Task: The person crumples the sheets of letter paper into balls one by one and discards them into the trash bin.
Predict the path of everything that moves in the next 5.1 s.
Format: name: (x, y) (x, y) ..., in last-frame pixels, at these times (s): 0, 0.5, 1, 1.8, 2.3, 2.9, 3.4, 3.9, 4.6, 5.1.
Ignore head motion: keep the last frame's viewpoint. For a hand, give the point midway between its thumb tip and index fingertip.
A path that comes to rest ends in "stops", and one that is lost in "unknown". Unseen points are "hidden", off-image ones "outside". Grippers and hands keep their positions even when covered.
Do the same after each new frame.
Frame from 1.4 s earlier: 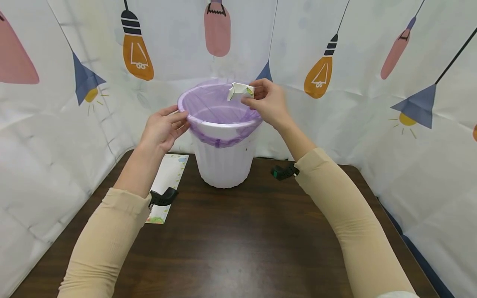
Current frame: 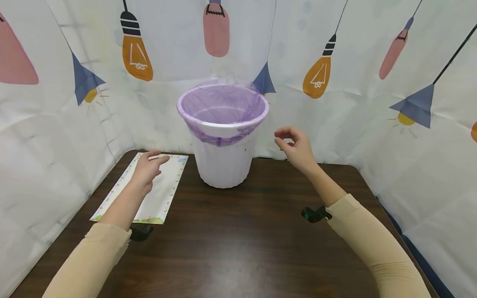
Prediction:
letter paper sheet with colorful border: (153, 189) (149, 187) (147, 190) (147, 201) (149, 215) (163, 232) (182, 245) (201, 251) (219, 246) (222, 244)
left hand: (153, 153) (125, 171) (128, 187) (134, 203) (133, 217) (145, 233) (170, 245) (189, 250) unknown
right hand: (269, 137) (267, 157) (260, 174) (253, 182) (250, 189) (241, 201) (234, 211) (237, 214) (247, 213) (251, 216)

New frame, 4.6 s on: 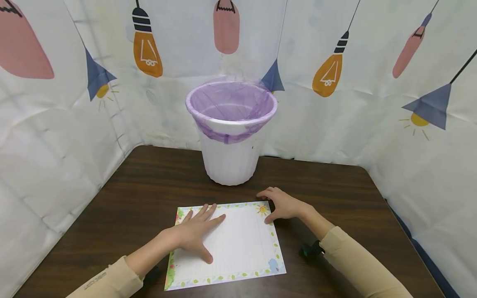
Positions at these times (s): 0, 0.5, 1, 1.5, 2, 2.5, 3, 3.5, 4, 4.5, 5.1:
letter paper sheet with colorful border: (225, 243) (228, 241) (231, 236) (237, 220) (243, 216) (246, 208) (248, 208) (247, 212) (247, 210) (244, 209) (248, 212)
right hand: (253, 211) (256, 215) (252, 202) (265, 194) (271, 189) (261, 186) (250, 185) (246, 184) (247, 184) (249, 182) (244, 177)

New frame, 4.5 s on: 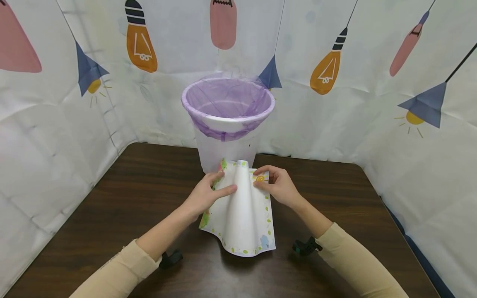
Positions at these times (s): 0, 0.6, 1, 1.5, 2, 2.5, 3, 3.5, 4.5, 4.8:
left hand: (222, 180) (230, 181) (234, 183) (235, 187) (233, 188) (231, 186) (234, 186) (232, 186) (224, 178) (222, 184)

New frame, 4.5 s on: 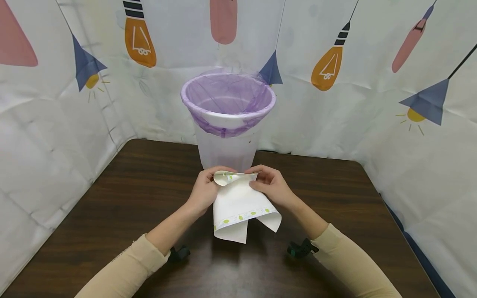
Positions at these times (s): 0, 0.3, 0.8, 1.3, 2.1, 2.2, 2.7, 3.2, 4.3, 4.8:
letter paper sheet with colorful border: (241, 203) (245, 201) (238, 200) (239, 197) (241, 194) (239, 194) (244, 189) (235, 183) (241, 185) (244, 189)
left hand: (224, 176) (222, 181) (222, 175) (222, 175) (222, 178) (220, 177) (218, 176) (218, 175) (231, 178) (235, 184)

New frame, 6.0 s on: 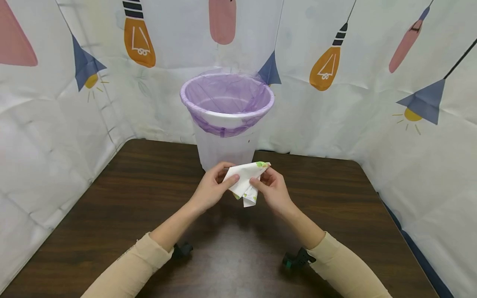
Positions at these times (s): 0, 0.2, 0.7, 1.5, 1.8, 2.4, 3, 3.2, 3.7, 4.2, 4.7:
right hand: (243, 177) (242, 179) (246, 177) (234, 186) (236, 185) (240, 178) (244, 174) (244, 177) (240, 174) (243, 172) (247, 175)

